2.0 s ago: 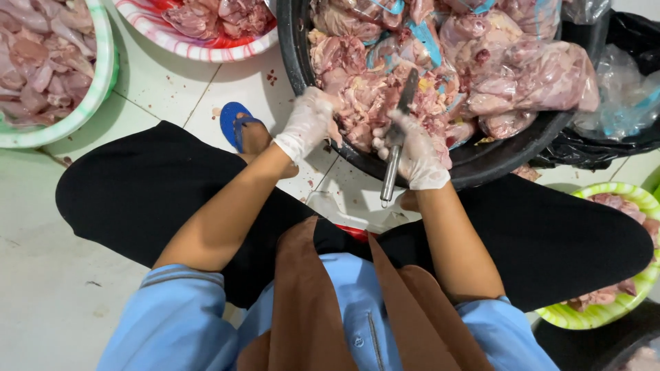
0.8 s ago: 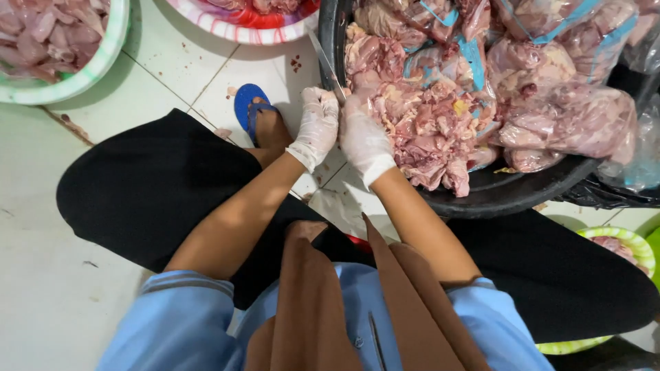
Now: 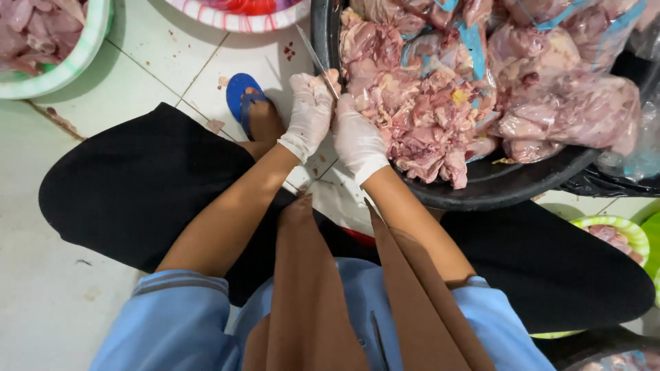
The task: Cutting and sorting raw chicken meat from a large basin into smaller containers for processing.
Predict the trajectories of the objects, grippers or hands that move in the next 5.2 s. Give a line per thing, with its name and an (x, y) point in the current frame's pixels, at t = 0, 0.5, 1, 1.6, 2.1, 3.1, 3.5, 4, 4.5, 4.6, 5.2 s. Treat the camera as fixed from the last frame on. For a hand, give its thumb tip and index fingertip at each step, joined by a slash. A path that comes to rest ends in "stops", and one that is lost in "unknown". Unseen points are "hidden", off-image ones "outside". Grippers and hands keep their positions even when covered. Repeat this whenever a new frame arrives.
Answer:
steel kitchen knife: (327, 80) (349, 130) (337, 104) (374, 164) (455, 149) (467, 133) (493, 132) (478, 136) (526, 143) (531, 129) (499, 121)
raw chicken piece with pale skin: (322, 88) (335, 104) (330, 101) (321, 97) (380, 125) (426, 121) (428, 104) (427, 124) outside hidden hidden
left hand: (303, 80)/(314, 89) (326, 94)/(320, 87) (317, 95)/(322, 94) (325, 75)/(309, 72) (386, 113)/(369, 116) (440, 114)/(430, 97) (434, 96)/(428, 87) (438, 109)/(432, 101) (320, 4)/outside (370, 61)/(360, 63) (388, 150)/(378, 132)
right hand: (341, 128)/(347, 109) (360, 166)/(362, 152) (352, 151)/(354, 136) (380, 192)/(387, 190) (456, 155)/(434, 165) (493, 137)/(435, 149) (519, 125)/(469, 135) (510, 128)/(457, 144) (543, 130)/(526, 124) (537, 133)/(541, 119) (505, 137)/(515, 114)

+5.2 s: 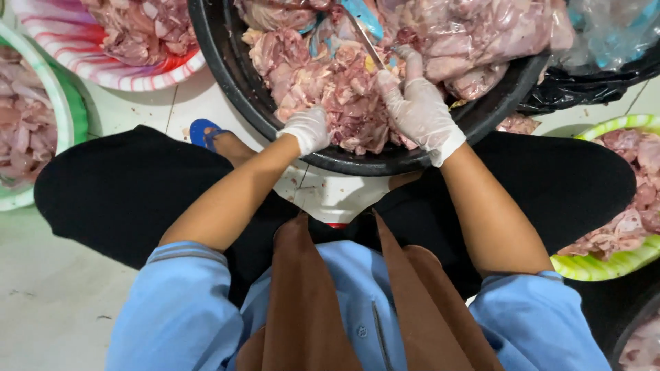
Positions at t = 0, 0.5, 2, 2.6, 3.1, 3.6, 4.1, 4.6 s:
steel kitchen knife: (377, 62) (370, 83) (412, 78) (434, 61) (418, 62) (419, 59) (410, 67) (394, 69)
pink raw chicken thigh piece: hidden (343, 104) (344, 93) (354, 88) (353, 90) (351, 96) (346, 99) (331, 83)
left hand: (330, 132)/(317, 120) (348, 94)/(348, 88) (326, 113)/(323, 75) (346, 84)/(343, 58) (335, 86)/(338, 74) (342, 107)/(344, 69) (347, 111)/(331, 77) (319, 84)/(308, 71)
right hand: (381, 73)/(396, 50) (357, 103)/(361, 72) (356, 103)/(363, 105) (389, 66)/(396, 99) (382, 82)/(384, 90) (383, 68)/(380, 57) (377, 81)/(375, 77) (358, 91)/(363, 90)

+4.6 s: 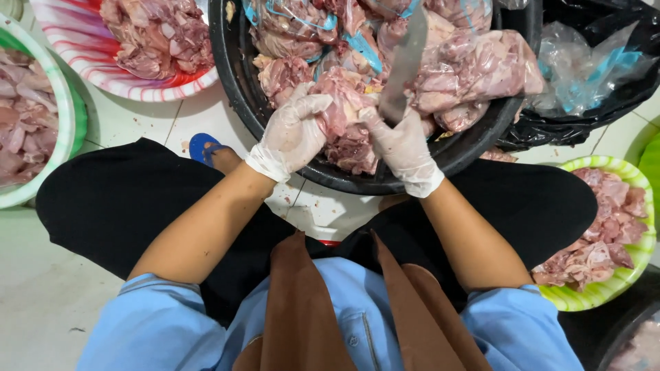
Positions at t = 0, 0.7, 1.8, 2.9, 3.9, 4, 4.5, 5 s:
steel kitchen knife: (395, 98) (391, 108) (389, 100) (394, 93) (421, 81) (386, 92) (379, 94) (450, 76)
pink raw chicken thigh piece: (339, 105) (319, 102) (331, 115) (292, 106) (291, 108) (305, 118) (305, 120) hidden
left hand: (330, 105)/(321, 93) (311, 110)/(301, 92) (337, 115)/(334, 101) (323, 122)/(301, 109) (279, 115)/(268, 100) (310, 134)/(296, 114) (314, 130)/(310, 110) (303, 95)/(308, 81)
right hand: (363, 115)/(367, 114) (353, 115)/(378, 85) (353, 127)/(361, 124) (373, 115)/(372, 107) (394, 100)/(396, 92) (348, 118)/(357, 103) (355, 117)/(360, 112) (415, 76)/(416, 83)

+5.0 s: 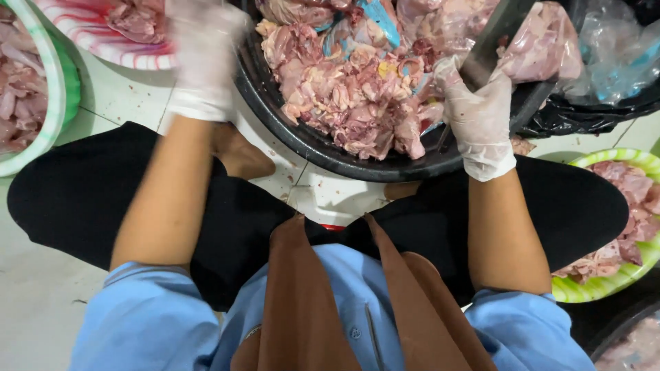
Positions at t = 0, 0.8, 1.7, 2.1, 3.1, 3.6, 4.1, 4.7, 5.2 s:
steel kitchen knife: (481, 64) (398, 90) (379, 105) (409, 92) (435, 100) (420, 96) (426, 97) (407, 104) (414, 121)
raw chicken piece with loose skin: hidden (333, 93) (340, 94) (347, 96) (364, 112) (357, 115) (361, 110) (347, 108) (350, 101)
left hand: (311, 74)/(317, 58) (321, 86)/(319, 73) (346, 104)/(343, 82) (348, 107)/(349, 81) (348, 128)/(339, 122) (350, 126)/(348, 100) (348, 110)/(353, 80) (339, 89)/(328, 82) (343, 117)/(342, 69)
right hand: (440, 62)/(440, 69) (383, 108)/(378, 106) (344, 111)/(349, 105) (365, 98)/(372, 94) (383, 119)/(380, 132) (379, 123)/(386, 132) (384, 111)/(386, 105) (359, 127)/(364, 127) (377, 119)/(389, 140)

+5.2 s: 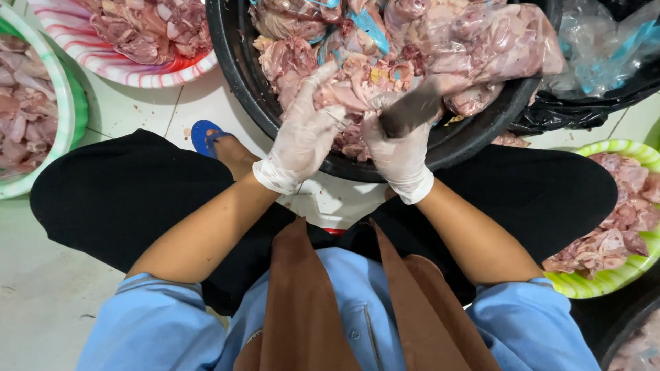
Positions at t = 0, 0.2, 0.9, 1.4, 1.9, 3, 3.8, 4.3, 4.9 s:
steel kitchen knife: (407, 113) (406, 121) (406, 101) (418, 78) (380, 82) (400, 63) (423, 64) (398, 78) (418, 69)
raw chicken piece with loose skin: (345, 98) (336, 95) (353, 106) (350, 112) (340, 113) hidden hidden hidden hidden
left hand: (340, 113)/(337, 69) (337, 108)/(313, 69) (343, 99)/(347, 68) (346, 140)/(361, 80) (333, 141)/(355, 89) (243, 73)/(229, 64) (327, 98)/(338, 66) (350, 74)/(355, 68) (339, 108)/(355, 83)
right hand: (373, 115)/(385, 133) (365, 124)/(373, 143) (358, 120)/(360, 117) (389, 94)/(387, 94) (375, 106)/(381, 103) (395, 78)/(398, 76) (421, 73)/(423, 76) (388, 90)/(389, 80) (400, 73)/(407, 56)

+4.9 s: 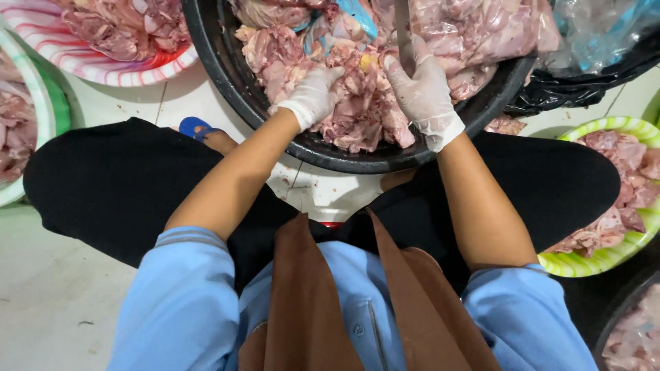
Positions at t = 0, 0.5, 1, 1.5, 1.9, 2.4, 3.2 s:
steel kitchen knife: (406, 52) (388, 62) (401, 61) (402, 73) (428, 71) (423, 88) (436, 66)
pink raw chicken chunk: hidden (349, 76) (350, 69) (343, 79) (352, 80) (353, 86) (355, 105)
left hand: (328, 96)/(343, 70) (347, 87)/(333, 88) (341, 72)/(348, 47) (353, 99)/(345, 73) (348, 96)/(352, 54) (335, 61)/(355, 41) (359, 88)/(363, 82)
right hand: (387, 57)/(394, 38) (375, 76)/(372, 66) (358, 89)/(377, 96) (353, 104)/(355, 91) (381, 84)/(376, 82) (378, 102)/(379, 65) (391, 78)/(381, 80)

